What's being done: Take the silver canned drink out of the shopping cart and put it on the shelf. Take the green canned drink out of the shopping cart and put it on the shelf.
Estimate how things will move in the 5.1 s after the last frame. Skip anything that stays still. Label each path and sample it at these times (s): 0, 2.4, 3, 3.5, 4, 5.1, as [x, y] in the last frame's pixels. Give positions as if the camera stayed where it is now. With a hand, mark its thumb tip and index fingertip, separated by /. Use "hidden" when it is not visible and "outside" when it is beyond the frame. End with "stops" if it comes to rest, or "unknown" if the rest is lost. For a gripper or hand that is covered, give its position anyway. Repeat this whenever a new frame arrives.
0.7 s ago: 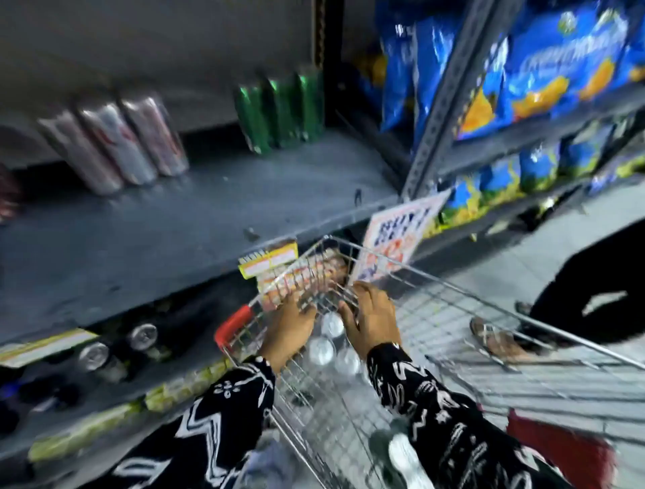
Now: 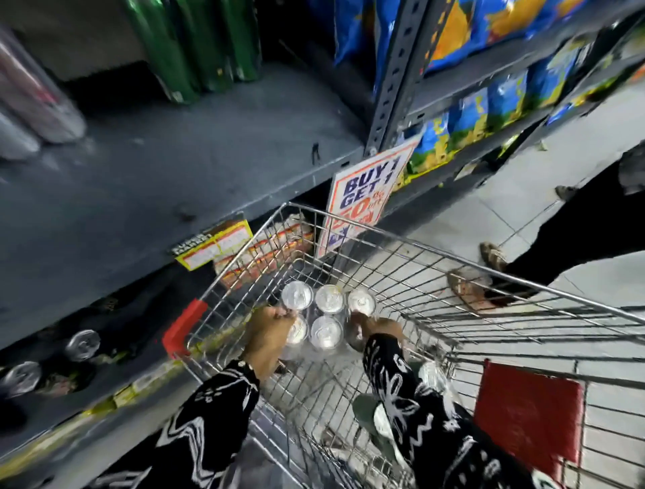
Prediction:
six-pack of silver cans: [326, 318] [39, 201] stops
six-pack of green cans: [395, 415] [417, 377] [262, 92] [204, 89] [227, 71] [252, 95]
left hand: [298, 307]/[294, 320] [363, 364]/[357, 354] [145, 38]/[162, 87] [110, 57]/[139, 78] [181, 68]/[168, 69] [209, 97]/[184, 91]
right hand: [347, 306]/[358, 326] [429, 327]/[444, 357] [324, 52]/[333, 93] [280, 58]/[297, 83] [297, 53]/[309, 60] [319, 62]/[327, 69]

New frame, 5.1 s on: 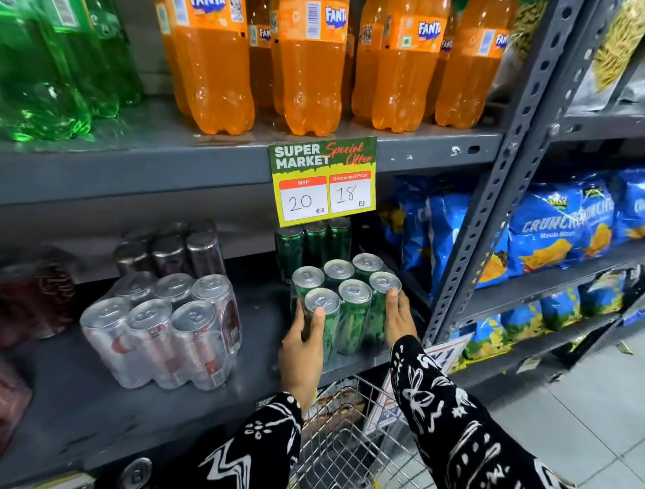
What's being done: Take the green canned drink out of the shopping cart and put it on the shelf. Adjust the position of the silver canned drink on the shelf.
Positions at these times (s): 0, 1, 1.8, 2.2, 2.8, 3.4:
six-pack of silver cans: [166, 329] [191, 318] [200, 317] [197, 326] stops
left hand: [322, 308]/[304, 295] [111, 335]/[84, 314] [125, 347]/[83, 323] [117, 363]/[76, 340] [118, 366]/[73, 341] [117, 369]/[71, 345]
right hand: [392, 288]/[396, 285] [160, 350]/[183, 313] [197, 332]/[209, 299] [201, 347]/[207, 310] [198, 349]/[204, 313] [196, 352]/[204, 316]

